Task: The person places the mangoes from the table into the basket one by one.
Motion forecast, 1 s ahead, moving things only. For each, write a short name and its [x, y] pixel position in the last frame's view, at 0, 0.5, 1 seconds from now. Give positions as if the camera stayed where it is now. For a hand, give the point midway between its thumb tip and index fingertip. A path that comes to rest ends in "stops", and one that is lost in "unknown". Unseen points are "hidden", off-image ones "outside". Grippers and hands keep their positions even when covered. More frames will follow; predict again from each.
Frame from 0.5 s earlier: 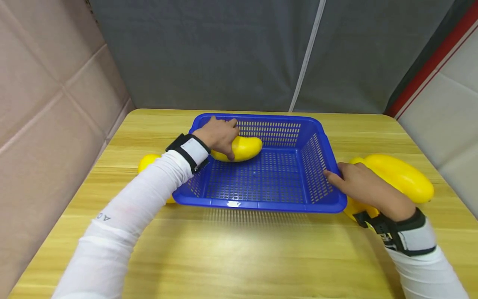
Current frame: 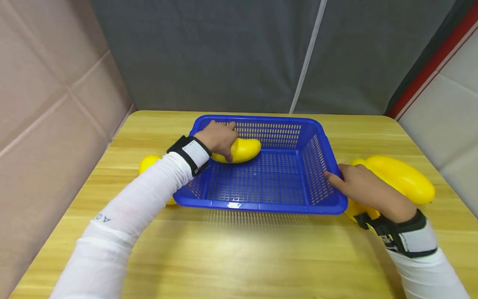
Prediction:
left hand: [232, 152] [233, 147] [228, 135]

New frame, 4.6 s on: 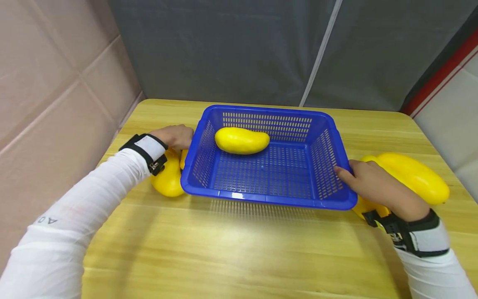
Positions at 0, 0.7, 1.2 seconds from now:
small orange-yellow mango: [184, 156] [184, 137] [180, 119]
left hand: [192, 149] [189, 132] [184, 116]

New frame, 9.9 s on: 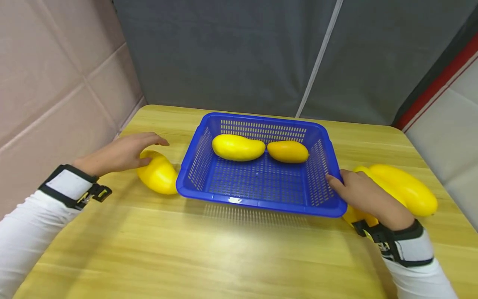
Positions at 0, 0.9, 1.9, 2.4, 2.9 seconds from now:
large plump yellow mango: [158, 173] [158, 175] [153, 166] [150, 146] [171, 138]
left hand: [156, 152] [153, 173] [146, 165] [137, 145] [158, 137]

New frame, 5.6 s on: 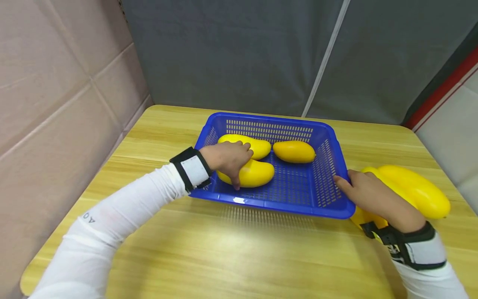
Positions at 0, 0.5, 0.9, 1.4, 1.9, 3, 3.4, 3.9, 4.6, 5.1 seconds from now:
left hand: [245, 173] [244, 173] [239, 174] [237, 174] [239, 174] [210, 142] [197, 141] [196, 150] stops
right hand: [336, 180] [336, 181] [336, 181] [336, 181] [336, 181] [336, 181] [335, 181] [335, 182] [372, 181] [360, 195]

